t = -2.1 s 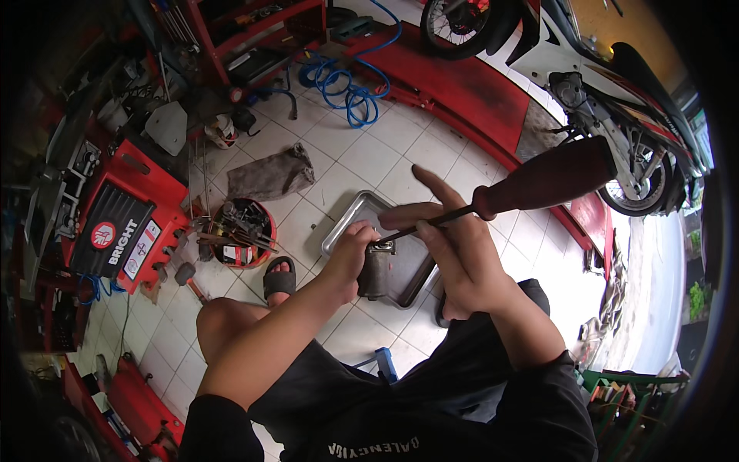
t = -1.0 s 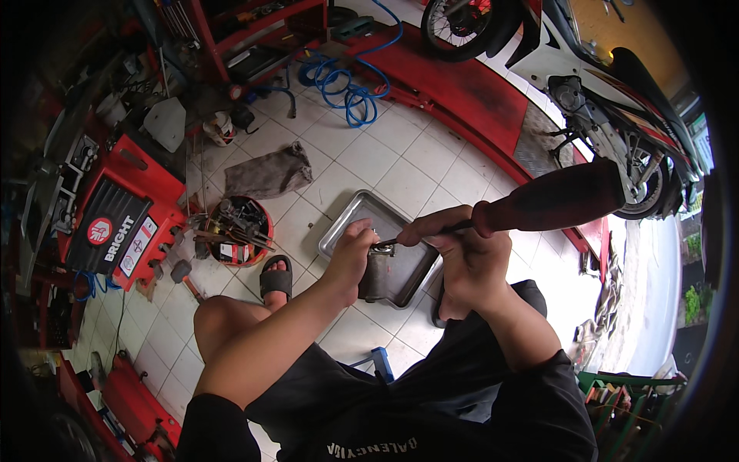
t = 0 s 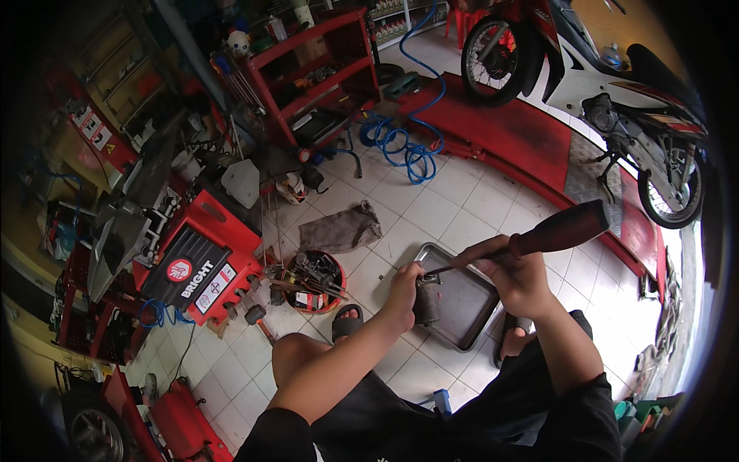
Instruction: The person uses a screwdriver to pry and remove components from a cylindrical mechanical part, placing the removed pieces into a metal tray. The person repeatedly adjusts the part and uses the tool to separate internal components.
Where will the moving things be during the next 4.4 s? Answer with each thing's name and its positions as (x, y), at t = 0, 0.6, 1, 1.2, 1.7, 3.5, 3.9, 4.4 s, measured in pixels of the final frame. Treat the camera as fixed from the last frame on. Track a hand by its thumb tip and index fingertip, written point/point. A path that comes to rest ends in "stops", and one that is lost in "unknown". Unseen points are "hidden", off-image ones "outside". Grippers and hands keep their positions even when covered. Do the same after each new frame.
long red-handled screwdriver: (514, 246) (506, 265) (474, 269) (467, 257) hidden (476, 254) (464, 278) (453, 289)
dark cylindrical metal motor part: (426, 299) (453, 267) (432, 242) (419, 242) (435, 237) (391, 258) (378, 255) (381, 255)
left hand: (421, 267)/(426, 266) (444, 238)/(450, 246) (418, 222)/(421, 229) (403, 223)/(407, 227) (429, 219)/(425, 228) (370, 231)/(390, 225) (352, 234)/(376, 232) (354, 231)/(375, 231)
right hand: (484, 259)/(476, 253) (497, 276)/(496, 267) (467, 281)/(469, 275) (463, 270)/(465, 266) (450, 232)/(449, 233) (481, 295)/(472, 261) (471, 309)/(462, 281) (458, 316)/(447, 289)

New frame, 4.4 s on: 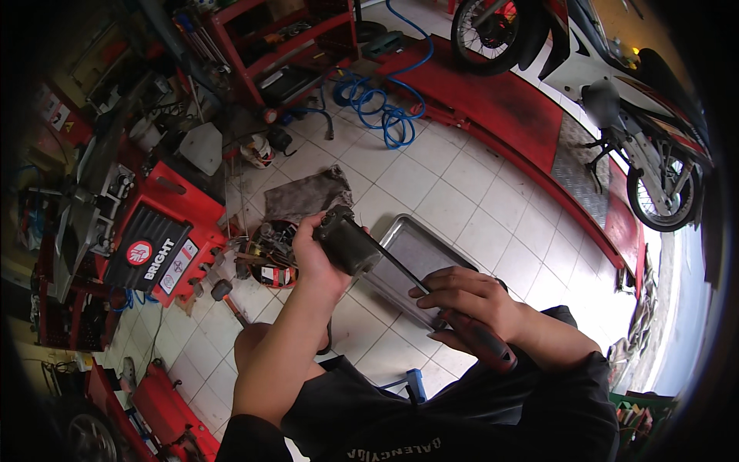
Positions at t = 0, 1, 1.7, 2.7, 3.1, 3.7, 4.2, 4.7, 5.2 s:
long red-handled screwdriver: (432, 298) (415, 302) (407, 304) (406, 299) (371, 315) (303, 303) (430, 201) (511, 206) (482, 214)
dark cylindrical metal motor part: (346, 241) (335, 240) (342, 233) (333, 210) (353, 216) (434, 255) (416, 235) (384, 212) (348, 198)
left hand: (315, 214)/(340, 213) (307, 213)/(332, 210) (313, 208)/(338, 204) (297, 189)/(315, 187) (326, 189)/(333, 190) (426, 225)/(420, 225) (397, 202)/(406, 213) (342, 184)/(362, 194) (296, 184)/(324, 184)
right hand: (435, 327)/(425, 300) (420, 333)/(408, 305) (440, 327)/(398, 308) (425, 321)/(409, 287) (393, 341)/(375, 311) (341, 302)/(297, 293) (466, 217)/(420, 191) (514, 192)/(513, 199) (481, 254)/(484, 263)

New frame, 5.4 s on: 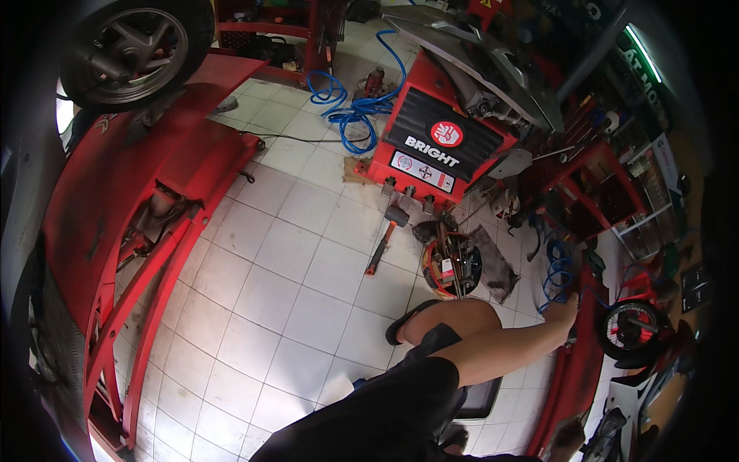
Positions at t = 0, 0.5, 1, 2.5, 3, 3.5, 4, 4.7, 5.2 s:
long red-handled screwdriver: (537, 384) (532, 365) hidden (539, 371) (567, 376) (580, 379) (558, 368) stops
dark cylindrical metal motor part: (575, 323) (546, 301) hidden (559, 350) (535, 346) (576, 337) (560, 316) (560, 322) (561, 324)
left hand: (575, 294)/(560, 306) (543, 273)/(529, 288) (561, 288)/(546, 297) (566, 324)/(568, 336) (542, 320)/(553, 331) (588, 308)/(594, 317) (577, 287)/(573, 298) (576, 298)/(572, 300) (577, 301)/(574, 299)
right hand: (583, 414)/(580, 413) (536, 359)/(535, 363) (551, 308)/(547, 311) (546, 365)/(541, 364) (562, 387)/(559, 373) (578, 391)/(578, 381) (556, 387)/(550, 379) (558, 388)/(549, 389) (558, 389)/(549, 391)

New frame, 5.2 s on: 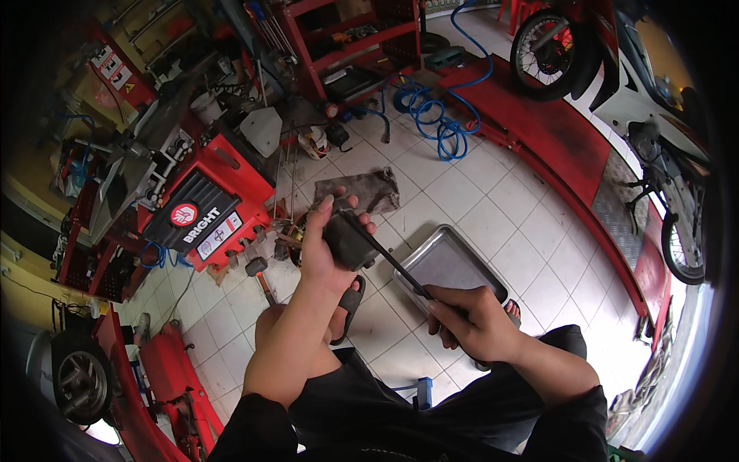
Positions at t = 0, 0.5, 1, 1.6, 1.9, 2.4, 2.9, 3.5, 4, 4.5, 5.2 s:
long red-handled screwdriver: (413, 283) (411, 285) (409, 288) (413, 279) (422, 268) (422, 265) (414, 276) (417, 279) (436, 278) (419, 256) (403, 264)
dark cylindrical metal motor part: (348, 238) (347, 237) (342, 237) (347, 234) (352, 233) (348, 230) (346, 235) (363, 237) (372, 224) (337, 212) (320, 216)
left hand: (324, 202)/(340, 191) (318, 202)/(338, 191) (312, 204)/(332, 189) (319, 200)/(335, 191) (324, 202)/(337, 200) (318, 199)/(331, 195) (327, 201)/(336, 196) (362, 210)/(358, 194) (386, 203)/(371, 195) (339, 186)/(327, 181) (286, 181)/(307, 188)
right hand: (435, 306)/(429, 314) (433, 307)/(425, 310) (429, 307)/(409, 299) (435, 301)/(423, 293) (449, 301)/(433, 265) (448, 301)/(433, 258) (428, 289)/(417, 292) (425, 285)/(414, 294) (434, 273)/(419, 273) (456, 289)/(427, 279) (431, 293)/(425, 270)

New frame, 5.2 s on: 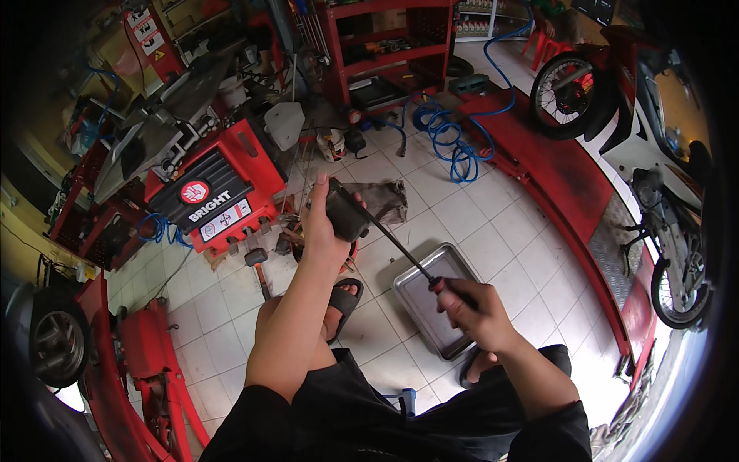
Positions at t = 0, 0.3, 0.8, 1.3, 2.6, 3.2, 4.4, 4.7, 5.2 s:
long red-handled screwdriver: (420, 269) (417, 292) (418, 295) (419, 296) (426, 316) (435, 316) (430, 323) (432, 317) (437, 322)
dark cylindrical metal motor part: (345, 213) (355, 217) (371, 228) (383, 234) (406, 252) stops
left hand: (319, 174)/(336, 185) (336, 176)/(352, 186) (355, 191)/(375, 192) (371, 201)/(389, 197) (409, 221)/(417, 214) (412, 218)/(421, 216) (403, 214)/(415, 215) (409, 216)/(420, 219) (404, 214)/(417, 221)
right hand: (444, 298)/(438, 277) (429, 317)/(427, 301) (426, 308)/(411, 325) (425, 301)/(412, 314) (419, 309)/(413, 316) (425, 311)/(420, 312) (419, 316)/(421, 311) (426, 309)/(413, 309) (420, 318)/(426, 312)

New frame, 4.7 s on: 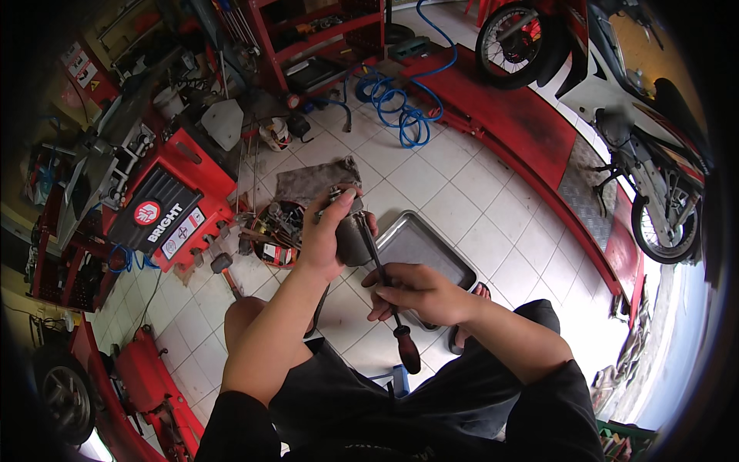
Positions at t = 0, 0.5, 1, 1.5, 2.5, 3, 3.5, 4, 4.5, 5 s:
long red-handled screwdriver: (389, 297) (396, 301) (408, 301) (404, 296) (399, 294) (400, 293) (399, 288) (401, 285) (400, 292) (396, 308)
left hand: (343, 193)/(358, 193) (338, 192)/(356, 196) (332, 187)/(351, 196) (332, 186)/(350, 196) (326, 185)/(343, 190) (330, 186)/(345, 190) (331, 186)/(346, 190) (346, 196)/(350, 192) (354, 201)/(355, 193) (342, 193)/(348, 197)
right hand: (380, 290)/(368, 292) (376, 301)/(384, 292) (373, 283)/(382, 292) (388, 270)/(373, 281) (383, 286)/(384, 279) (386, 280)/(385, 275) (385, 277)/(383, 273) (389, 276)/(384, 274) (377, 289)/(395, 276) (385, 280)/(379, 275)

